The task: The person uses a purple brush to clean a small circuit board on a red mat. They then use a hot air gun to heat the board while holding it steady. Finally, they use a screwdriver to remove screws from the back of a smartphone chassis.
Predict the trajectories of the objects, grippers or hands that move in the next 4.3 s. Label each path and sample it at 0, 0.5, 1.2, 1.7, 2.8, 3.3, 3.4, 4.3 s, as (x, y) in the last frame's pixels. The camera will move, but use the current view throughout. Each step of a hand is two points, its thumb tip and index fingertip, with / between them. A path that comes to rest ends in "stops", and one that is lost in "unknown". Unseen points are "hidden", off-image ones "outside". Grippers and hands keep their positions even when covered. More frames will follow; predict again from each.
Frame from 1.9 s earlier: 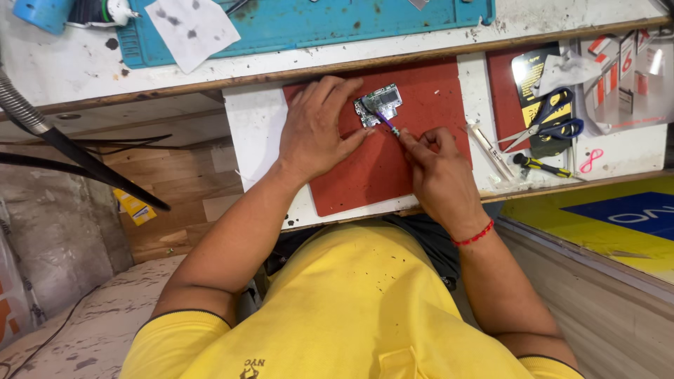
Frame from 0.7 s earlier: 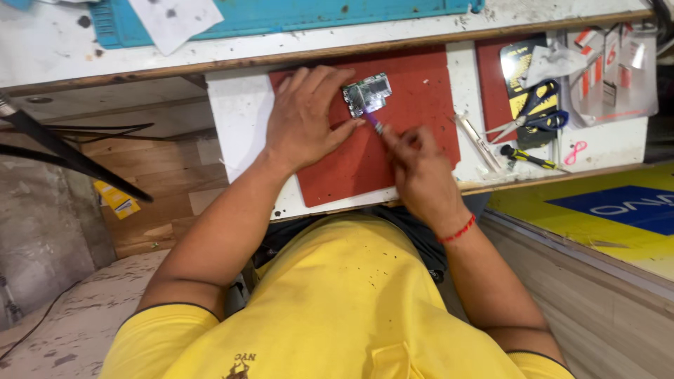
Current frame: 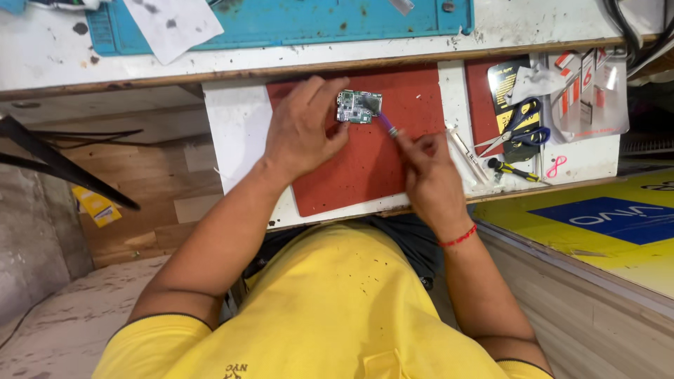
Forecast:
purple toothbrush: (395, 134) (403, 127) (388, 125) (395, 107) (385, 144) (399, 130) (381, 139) (384, 147)
left hand: (343, 127)/(344, 81) (342, 124)/(352, 80) (334, 128)/(348, 70) (338, 129)/(348, 71) (348, 139)/(347, 83) (349, 137)/(348, 83) (354, 134)/(350, 79) (356, 141)/(353, 93)
right hand: (412, 164)/(398, 134) (433, 146)/(405, 123) (417, 143)/(389, 125) (419, 125)/(397, 105) (397, 174)/(390, 146) (404, 154)/(404, 131) (393, 169)/(384, 140) (402, 175)/(388, 147)

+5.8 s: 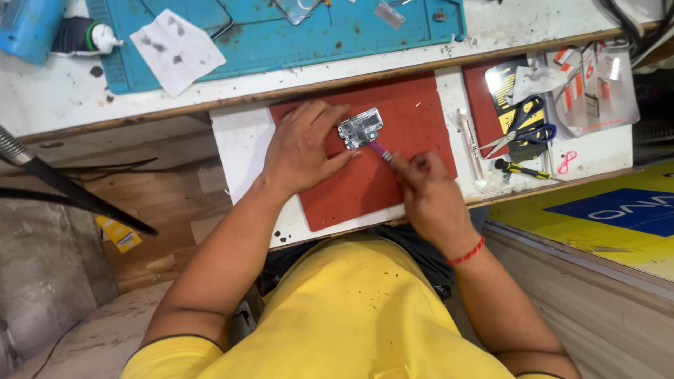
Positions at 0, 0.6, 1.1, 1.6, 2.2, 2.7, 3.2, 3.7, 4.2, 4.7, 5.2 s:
purple toothbrush: (389, 158) (379, 161) (382, 159) (410, 146) (428, 136) (413, 136) (418, 146) (452, 127) stops
black hot air gun with hose: hidden hidden hidden hidden outside outside (162, 94) (314, 218) (290, 164) (291, 151) (296, 156)
left hand: (353, 155)/(345, 109) (353, 157)/(343, 109) (353, 156)/(346, 106) (358, 158)/(348, 109) (355, 160)/(336, 111) outside (82, 115)/(116, 99) (348, 221)/(345, 177) (293, 142)/(305, 132) (303, 138)/(309, 129) (316, 145)/(319, 132)
right hand: (404, 181)/(394, 159) (402, 186)/(385, 161) (403, 178)/(387, 158) (428, 172)/(416, 145) (435, 158)/(453, 134) (410, 162)/(424, 136) (412, 159)/(425, 125) (351, 204)/(349, 174) (388, 142)/(379, 109) (392, 138)/(384, 105) (392, 142)/(383, 117)

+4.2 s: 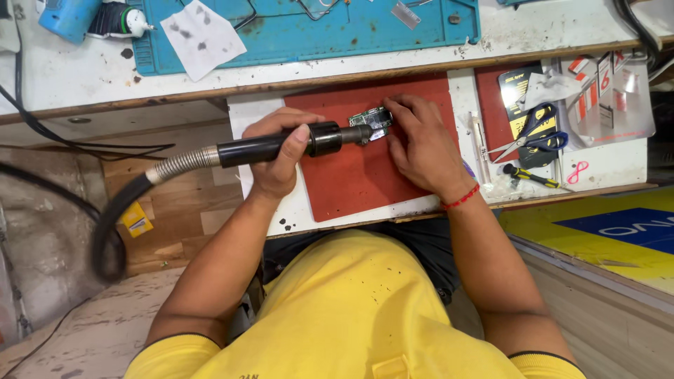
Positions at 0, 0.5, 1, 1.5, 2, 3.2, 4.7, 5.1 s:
black hot air gun with hose: (290, 144) (293, 132) (296, 138) (300, 143) (308, 150) (294, 150) (288, 143) (287, 140)
left hand: (296, 125)/(309, 117) (307, 123)/(314, 115) (319, 130)/(324, 119) (320, 135)/(325, 127) (318, 133)/(325, 130) (314, 134)/(320, 132) (311, 135)/(314, 124) (310, 135)/(314, 123)

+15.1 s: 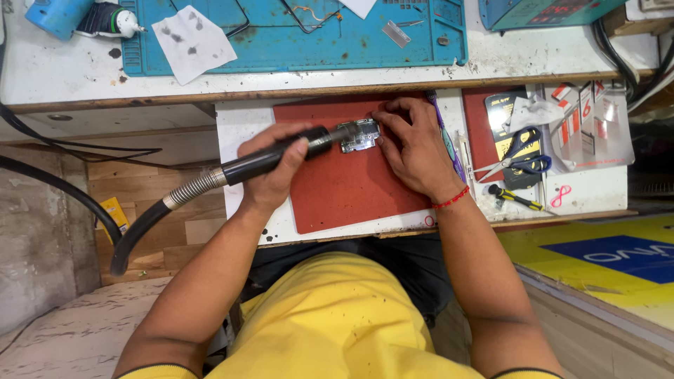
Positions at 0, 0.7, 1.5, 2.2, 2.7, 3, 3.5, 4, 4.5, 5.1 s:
black hot air gun with hose: (283, 154) (297, 157) (296, 157) (288, 153) (289, 158) (295, 165) (297, 163) (287, 150) (289, 158) (291, 159)
left hand: (306, 143)/(306, 128) (318, 149)/(319, 136) (315, 146)/(315, 134) (311, 144)/(312, 132) (312, 150)/(313, 138) (313, 155)/(317, 142) (316, 150)/(317, 140) (307, 136)/(309, 127) (310, 148)/(313, 138) (306, 145)/(309, 134)

